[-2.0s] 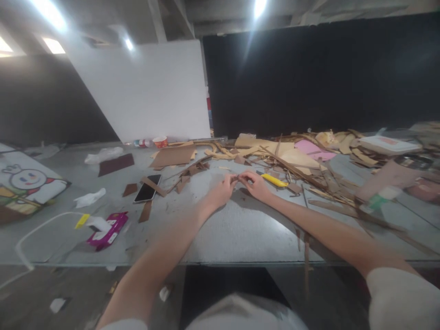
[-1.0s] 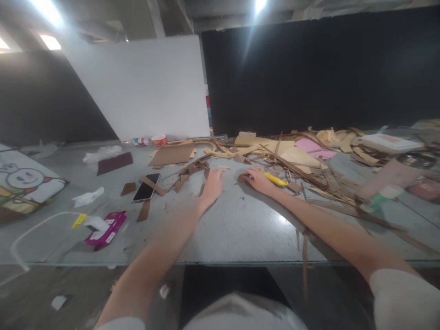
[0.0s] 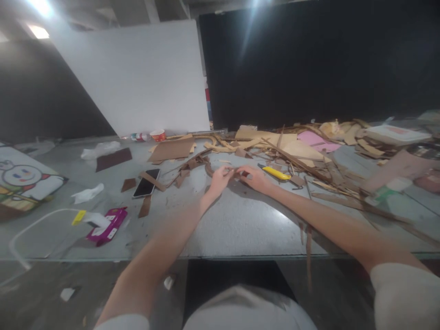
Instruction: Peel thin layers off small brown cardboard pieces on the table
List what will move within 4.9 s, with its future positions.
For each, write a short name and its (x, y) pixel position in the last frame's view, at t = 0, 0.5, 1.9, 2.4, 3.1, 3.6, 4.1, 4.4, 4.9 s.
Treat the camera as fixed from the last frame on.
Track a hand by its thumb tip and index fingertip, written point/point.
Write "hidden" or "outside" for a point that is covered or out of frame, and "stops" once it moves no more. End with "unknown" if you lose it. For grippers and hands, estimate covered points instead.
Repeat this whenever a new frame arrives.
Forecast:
left hand: (235, 169)/(233, 170) (233, 170)/(234, 174) (239, 176)/(238, 175) (238, 175)/(237, 180) (238, 176)/(238, 181) (232, 182)/(239, 177) (234, 185)/(240, 180) (232, 185)/(238, 183) (232, 186)/(237, 183)
right hand: (239, 176)/(236, 175) (238, 178)/(235, 179) (239, 174)/(239, 177) (239, 173)/(240, 177) (239, 174)/(243, 181) (238, 176)/(243, 177) (248, 174)/(240, 174) stops

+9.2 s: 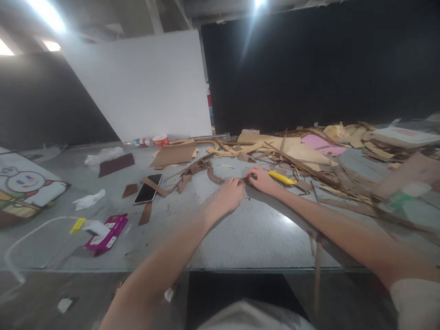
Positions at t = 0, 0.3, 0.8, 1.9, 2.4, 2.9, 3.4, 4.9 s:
left hand: (242, 191)/(243, 188) (242, 190)/(245, 187) (241, 189)/(245, 185) (237, 187)/(244, 181) stops

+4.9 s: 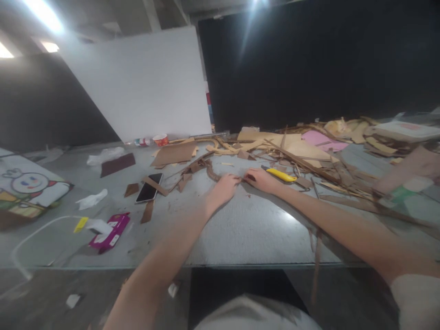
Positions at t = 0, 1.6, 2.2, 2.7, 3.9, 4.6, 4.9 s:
right hand: (245, 179)/(245, 181) (246, 178)/(247, 182) (246, 175)/(251, 183) (249, 177)/(255, 186) (247, 179)/(256, 188) (247, 178)/(247, 181) (246, 179)/(248, 183)

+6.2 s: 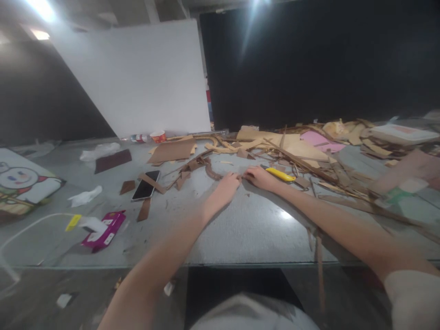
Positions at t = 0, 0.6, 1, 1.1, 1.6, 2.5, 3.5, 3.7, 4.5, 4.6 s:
right hand: (243, 176)/(245, 180) (242, 175)/(247, 179) (243, 175)/(246, 177) (244, 175)/(244, 177) (247, 178)/(254, 186) (247, 169)/(247, 177) (245, 177)/(248, 178) (246, 176)/(248, 178) (249, 180)/(249, 184) (249, 180)/(249, 184)

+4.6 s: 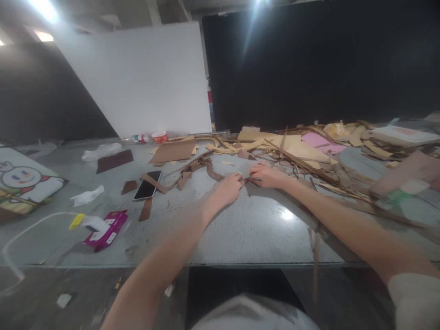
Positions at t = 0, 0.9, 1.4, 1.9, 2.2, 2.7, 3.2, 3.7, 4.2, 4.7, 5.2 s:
left hand: (239, 185)/(246, 184) (236, 184)/(245, 180) (242, 176)/(241, 182) (243, 178)/(243, 183) (242, 175)/(241, 180) (241, 175)/(241, 180) (242, 174)/(242, 180) (240, 173)/(239, 176) (240, 172)/(239, 177) (243, 174)/(240, 179) (244, 174)/(241, 179)
right hand: (250, 180)/(250, 184) (247, 180)/(247, 183) (244, 175)/(246, 180) (242, 175)/(248, 182) (243, 174)/(249, 183) (247, 169)/(245, 174) (245, 172)/(242, 180) (244, 175)/(245, 184) (245, 172)/(243, 177) (243, 174)/(246, 179) (244, 174)/(247, 179)

